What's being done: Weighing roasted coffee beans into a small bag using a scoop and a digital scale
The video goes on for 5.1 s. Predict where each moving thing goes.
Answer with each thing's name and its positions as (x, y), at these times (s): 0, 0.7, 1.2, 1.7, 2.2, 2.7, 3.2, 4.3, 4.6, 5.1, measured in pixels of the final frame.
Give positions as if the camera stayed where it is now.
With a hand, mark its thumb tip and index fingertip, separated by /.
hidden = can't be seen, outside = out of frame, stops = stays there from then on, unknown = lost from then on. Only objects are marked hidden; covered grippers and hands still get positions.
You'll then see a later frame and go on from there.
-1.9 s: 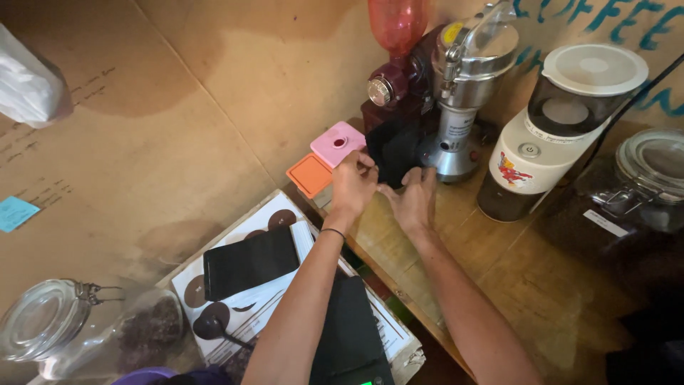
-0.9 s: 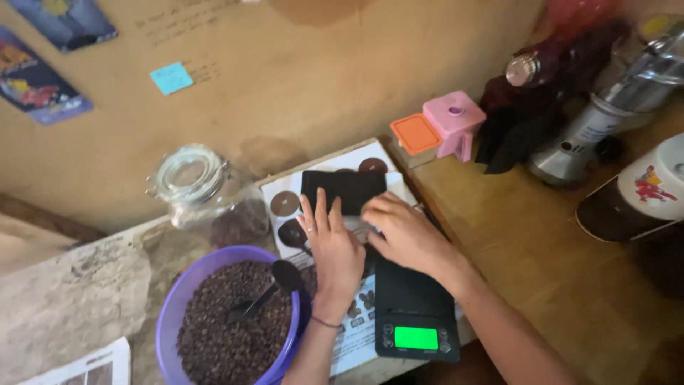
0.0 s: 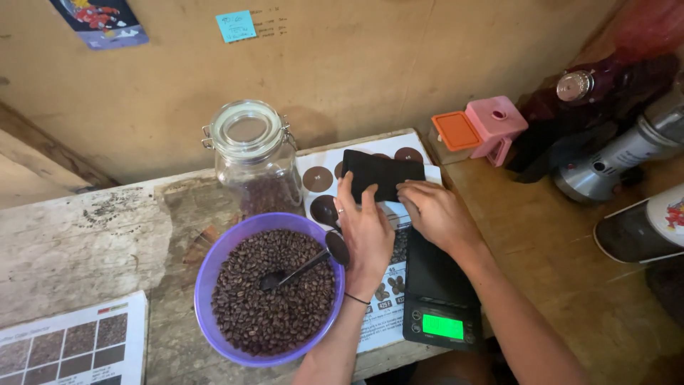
black stand-up pouch with silver lining: (383, 175) (462, 221) (478, 236) (457, 242) (462, 243) (459, 236) (457, 236) (456, 235) (455, 233) (464, 233)
left hand: (376, 210)/(373, 188) (419, 215)/(419, 213) (446, 239)/(441, 245) (463, 254)/(462, 257) (467, 268)/(462, 266) (471, 271)/(466, 265) (473, 275)/(466, 263) (469, 276)/(467, 264) (473, 279)/(468, 265) (477, 267)/(472, 264)
right hand: (404, 195)/(398, 197) (497, 222)/(502, 218) (519, 236)/(559, 224) (474, 264)/(480, 257) (485, 276)/(484, 263) (473, 281)/(480, 264) (477, 281)/(480, 269) (478, 278)/(476, 271) (473, 278)/(477, 271) (484, 275)/(483, 280)

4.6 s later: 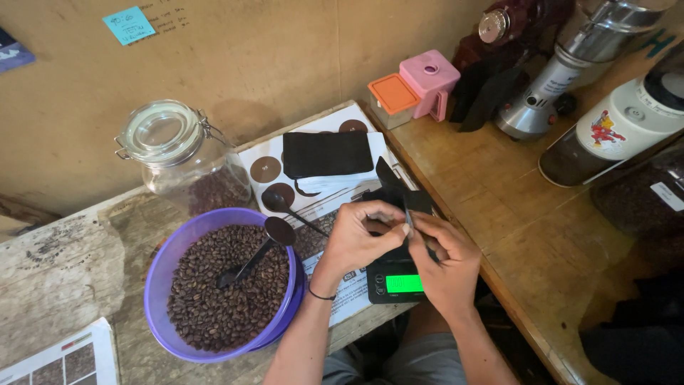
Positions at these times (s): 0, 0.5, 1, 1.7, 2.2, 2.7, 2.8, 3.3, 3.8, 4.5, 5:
black stand-up pouch with silver lining: (395, 192) (403, 191) (409, 191) (405, 190) (416, 194) (414, 223) (409, 223) (407, 231) (388, 264) outside outside
left hand: (411, 232)/(406, 219) (409, 218)/(406, 217) (403, 216)/(400, 222) (402, 220)/(388, 230) (401, 228)/(391, 235) (406, 228)/(411, 194) (397, 219)/(401, 192) (414, 231)/(409, 197) (424, 264)/(393, 239) outside/(213, 377) outside/(161, 378)
right hand: (407, 230)/(409, 222) (417, 225)/(416, 229) (414, 219)/(414, 223) (422, 219)/(410, 221) (411, 220)/(432, 218) (406, 246)/(427, 241) (401, 254)/(425, 244) (400, 247)/(420, 235) (464, 218)/(454, 253) (250, 272)/(236, 262) (254, 268)/(234, 271)

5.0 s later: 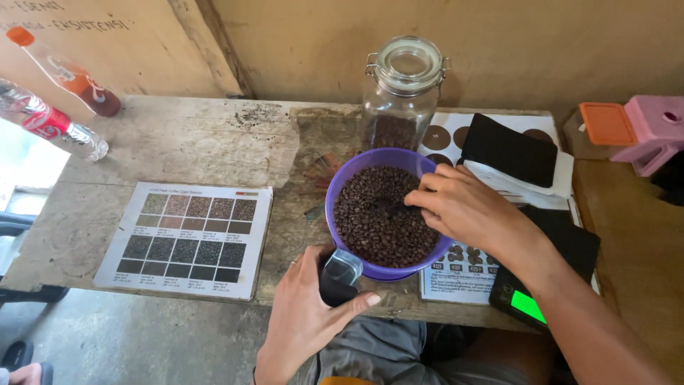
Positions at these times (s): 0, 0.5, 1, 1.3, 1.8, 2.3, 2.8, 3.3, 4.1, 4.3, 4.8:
black stand-up pouch with silver lining: (339, 278) (337, 266) (345, 263) (347, 265) (349, 247) (361, 227) (361, 230) (351, 242) (360, 229) (358, 229) (355, 234)
black long-handled coffee scoop: (408, 202) (427, 186) (417, 197) (430, 189) (436, 197) (417, 215) (426, 215) (412, 197) (444, 199) (417, 217) (431, 211)
left hand: (377, 295)/(336, 254) (376, 283)/(327, 236) (386, 290)/(331, 231) (388, 290)/(336, 234) (390, 268)/(335, 224) (407, 239)/(346, 206) (402, 246)/(343, 203) (394, 258)/(332, 211) (401, 243)/(342, 203) (401, 239)/(341, 201) (397, 249)/(340, 205)
right hand: (427, 213)/(410, 206) (461, 191)/(427, 179) (443, 203)/(428, 186) (467, 201)/(436, 177) (460, 203)/(444, 186) (436, 227)/(430, 206) (458, 226)/(443, 205) (429, 207)/(407, 195) (459, 213)/(455, 199) (432, 235)/(423, 217) (450, 219)/(448, 211)

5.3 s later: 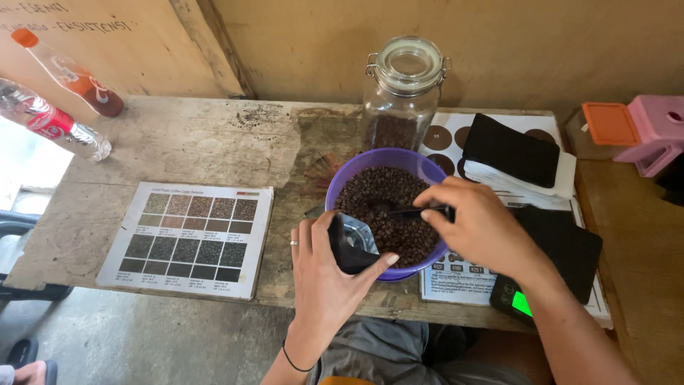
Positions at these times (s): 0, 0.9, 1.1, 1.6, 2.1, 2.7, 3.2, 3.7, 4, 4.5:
black stand-up pouch with silver lining: (352, 244) (358, 234) (358, 235) (354, 237) (351, 240) (354, 237) (345, 244) (351, 263) (366, 270) (451, 293)
black long-handled coffee scoop: (413, 212) (408, 234) (409, 237) (438, 191) (417, 211) (418, 219) (412, 225) (408, 209) (413, 204) (413, 204)
left hand: (395, 259)/(336, 215) (401, 246)/(342, 204) (400, 248)/(341, 205) (396, 252)/(337, 207) (391, 252)/(333, 210) (394, 244)/(335, 207) (386, 251)/(330, 218) (392, 265)/(339, 233) (407, 274)/(354, 240) (517, 348)/(432, 262)
right hand: (422, 215)/(417, 206) (429, 240)/(414, 236) (439, 231)/(415, 239) (456, 194)/(453, 190) (431, 214)/(421, 214) (438, 223)/(433, 221) (444, 239)/(436, 236) (412, 209)/(406, 211) (435, 194)/(439, 193) (477, 320)/(472, 316)

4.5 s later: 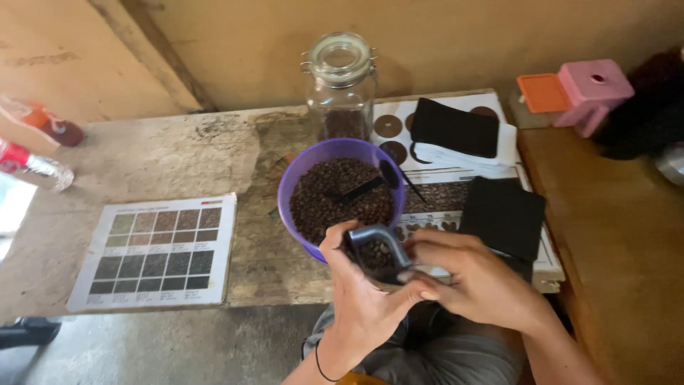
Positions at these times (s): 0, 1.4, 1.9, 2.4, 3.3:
black stand-up pouch with silver lining: (377, 257) (526, 191) (519, 189) (521, 194) (528, 191)
left hand: (427, 292)/(358, 231) (492, 192)/(493, 187) (487, 192)/(486, 191) (486, 194)/(488, 196) (489, 197)/(490, 194)
right hand: (405, 279)/(403, 277) (557, 214)/(560, 208) (540, 216)/(547, 213) (542, 214)/(548, 212) (545, 206)/(550, 205)

